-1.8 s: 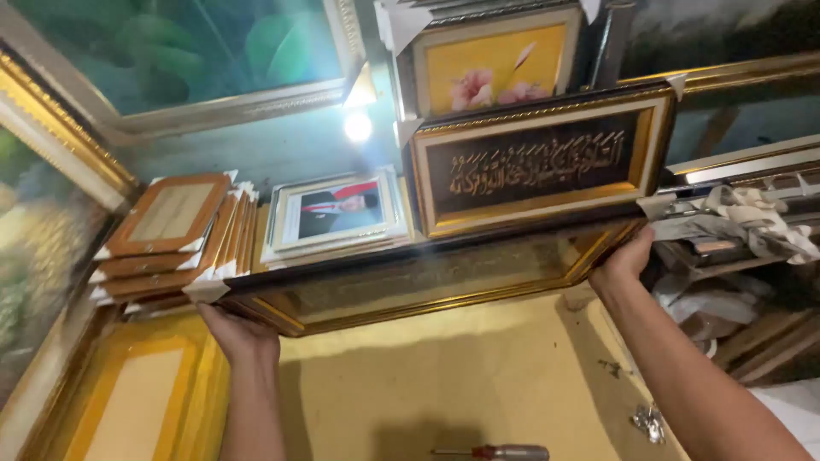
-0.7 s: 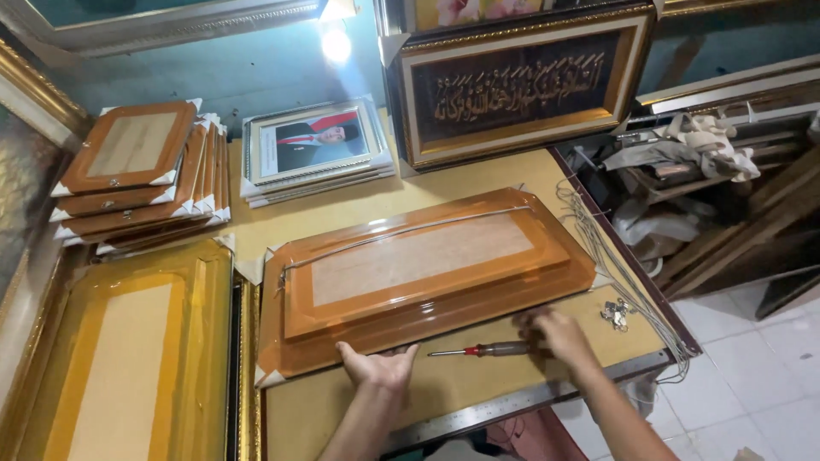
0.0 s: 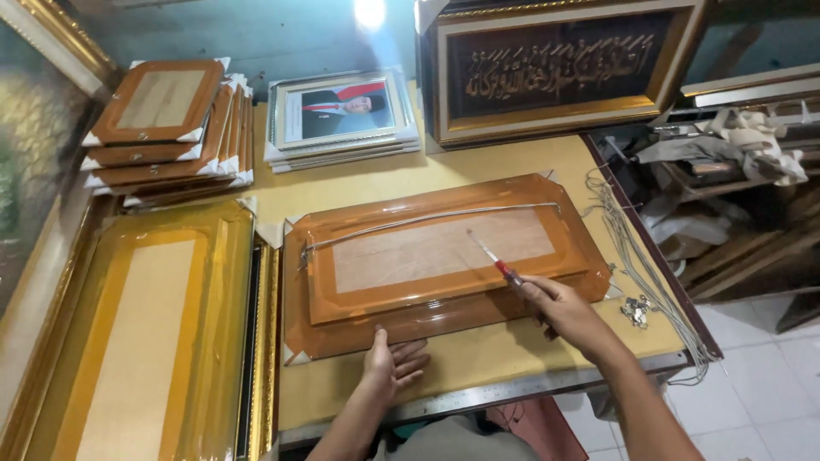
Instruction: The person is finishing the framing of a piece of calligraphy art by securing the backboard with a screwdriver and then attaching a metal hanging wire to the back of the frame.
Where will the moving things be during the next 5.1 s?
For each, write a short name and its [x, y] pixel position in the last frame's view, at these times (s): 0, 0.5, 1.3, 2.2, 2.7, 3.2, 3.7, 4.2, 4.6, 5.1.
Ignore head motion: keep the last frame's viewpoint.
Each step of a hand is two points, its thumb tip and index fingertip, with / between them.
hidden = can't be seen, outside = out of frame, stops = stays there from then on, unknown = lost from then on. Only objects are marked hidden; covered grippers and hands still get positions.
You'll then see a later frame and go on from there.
screwdriver with red collar: [505, 270] [403, 272] [298, 230] [273, 234] [275, 232] [281, 230] [294, 224] [290, 225] [292, 227] [282, 229]
left hand: [378, 326]/[411, 341] [302, 303]/[302, 298] [294, 274]/[289, 257] [297, 273]/[301, 265] stops
right hand: [523, 285]/[512, 281] [424, 276]/[413, 248] [293, 224]/[294, 212] [263, 226]/[269, 213] [264, 226]/[270, 212] [263, 224]/[283, 211] [271, 210]/[296, 207] [264, 214]/[285, 204] [297, 213]/[281, 217] [262, 222]/[246, 206]

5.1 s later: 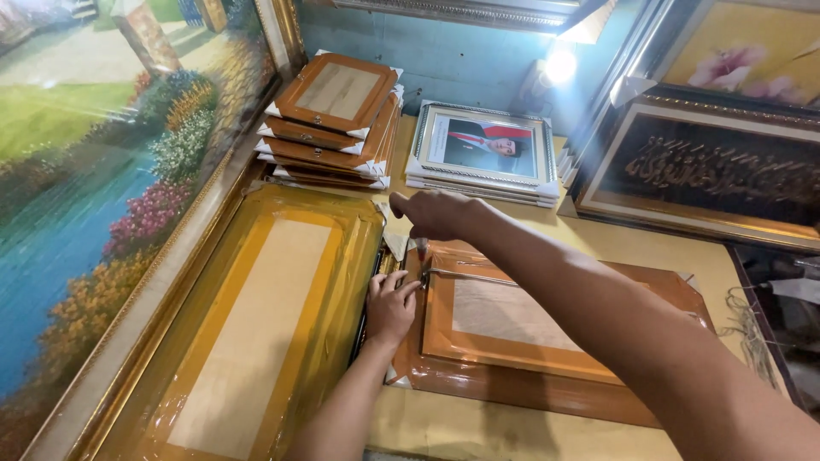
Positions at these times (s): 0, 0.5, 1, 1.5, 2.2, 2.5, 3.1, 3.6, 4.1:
screwdriver with red collar: [422, 247] [430, 248] [428, 247] [434, 243] [432, 246] [427, 246] [429, 248] [426, 264] [424, 248]
right hand: [412, 237]/[402, 217] [406, 228]/[418, 196] [421, 239]/[419, 236] [425, 217]/[428, 203] [425, 220]/[432, 213] [431, 239]/[419, 233] [417, 226]/[423, 217] [406, 246]/[407, 209] [419, 236]/[411, 242]

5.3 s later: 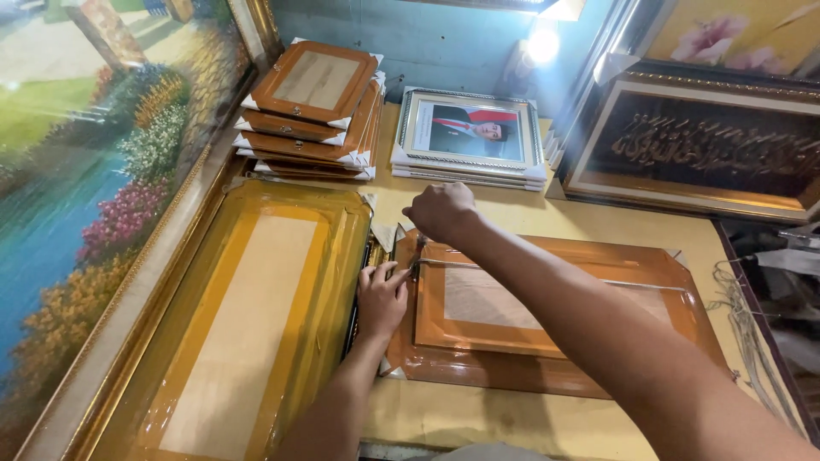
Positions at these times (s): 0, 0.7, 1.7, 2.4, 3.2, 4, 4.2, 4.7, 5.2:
screwdriver with red collar: [420, 242] [425, 240] [414, 240] [413, 235] [412, 237] [420, 239] [441, 242] [494, 287] [503, 355]
left hand: [400, 284]/[408, 275] [400, 285]/[408, 275] [401, 288]/[410, 276] [401, 287]/[409, 276] [402, 288]/[408, 275] [402, 288]/[409, 278] [402, 285]/[408, 276] [446, 300]/[452, 293] [449, 332]/[450, 328]
right hand: [412, 217]/[424, 217] [411, 215]/[436, 219] [411, 222]/[407, 222] [418, 225]/[413, 216] [410, 229]/[410, 225] [427, 222]/[418, 223] [460, 232]/[452, 220] [533, 292]/[539, 271] [549, 369]/[554, 346]

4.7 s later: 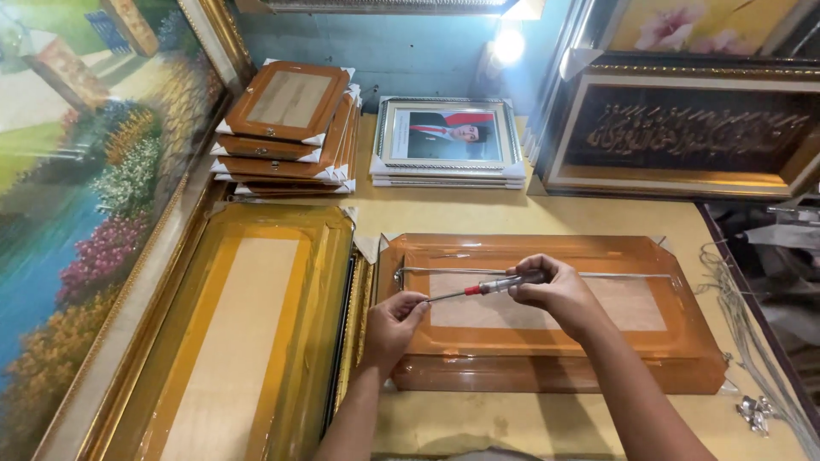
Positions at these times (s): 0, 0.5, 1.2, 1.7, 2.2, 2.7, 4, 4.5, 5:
screwdriver with red collar: [487, 287] [502, 354] [502, 372] [443, 376] stops
left hand: [428, 307]/[433, 300] [433, 339]/[434, 334] [541, 374]/[540, 380] [621, 391]/[624, 389] [718, 414]/[722, 413] [738, 411]/[741, 407] [720, 406]/[719, 402] [726, 403]/[725, 402] [679, 383]/[687, 379]
right hand: [512, 292]/[517, 270] [537, 367]/[541, 344] [554, 385]/[563, 368] [640, 391]/[639, 382] [799, 407]/[793, 404] [774, 364]/[767, 362] [756, 353]/[747, 352] [763, 340]/[750, 339] [727, 333]/[716, 328]

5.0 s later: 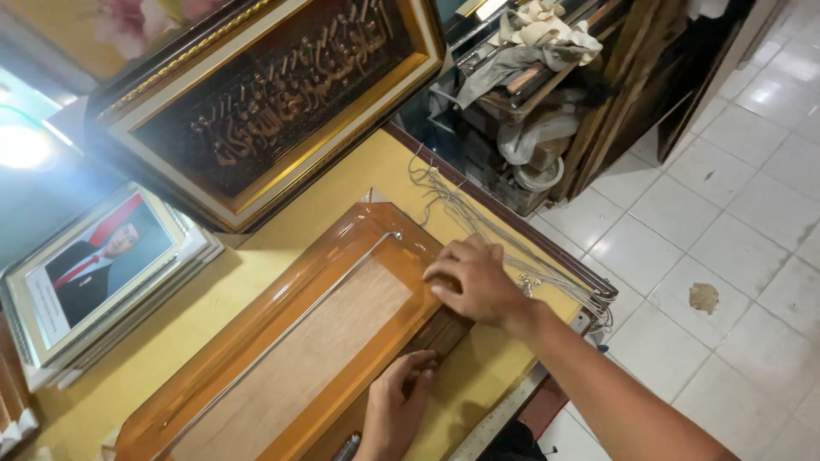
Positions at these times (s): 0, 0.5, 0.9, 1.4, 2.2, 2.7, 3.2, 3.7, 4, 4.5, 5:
long calligraphy frame with brown taped back: [301, 364] [301, 364] [301, 364] [301, 364] [301, 364] [316, 350] stops
screwdriver with red collar: [347, 448] [358, 440] [353, 399] [309, 366] [462, 249] [454, 199] [428, 207] [418, 199] [415, 203] [408, 206] [409, 215]
left hand: [429, 373]/[436, 356] outside outside outside [295, 433]/[301, 412] [399, 248]/[391, 231] [390, 249]/[380, 234] stops
right hand: [431, 288]/[428, 283] outside outside outside [447, 283]/[452, 273] [444, 186]/[454, 173] [401, 199]/[406, 184] [391, 203]/[397, 188] [378, 206]/[406, 188] [385, 221]/[391, 208] [358, 210]/[363, 169]

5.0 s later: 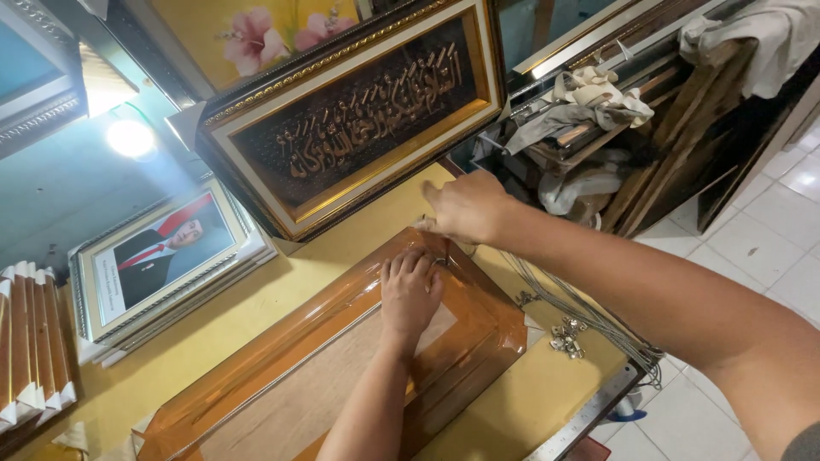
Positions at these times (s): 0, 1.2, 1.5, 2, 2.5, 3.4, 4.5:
screwdriver with red collar: [448, 247] [453, 238] [445, 235] [447, 231] [451, 231] [460, 233] [448, 232]
right hand: [420, 230]/[426, 194] [451, 234]/[439, 211] [449, 248]/[433, 247] [446, 247]/[431, 228] [431, 196]/[453, 200] [454, 212]/[466, 193] [455, 237]/[448, 238]

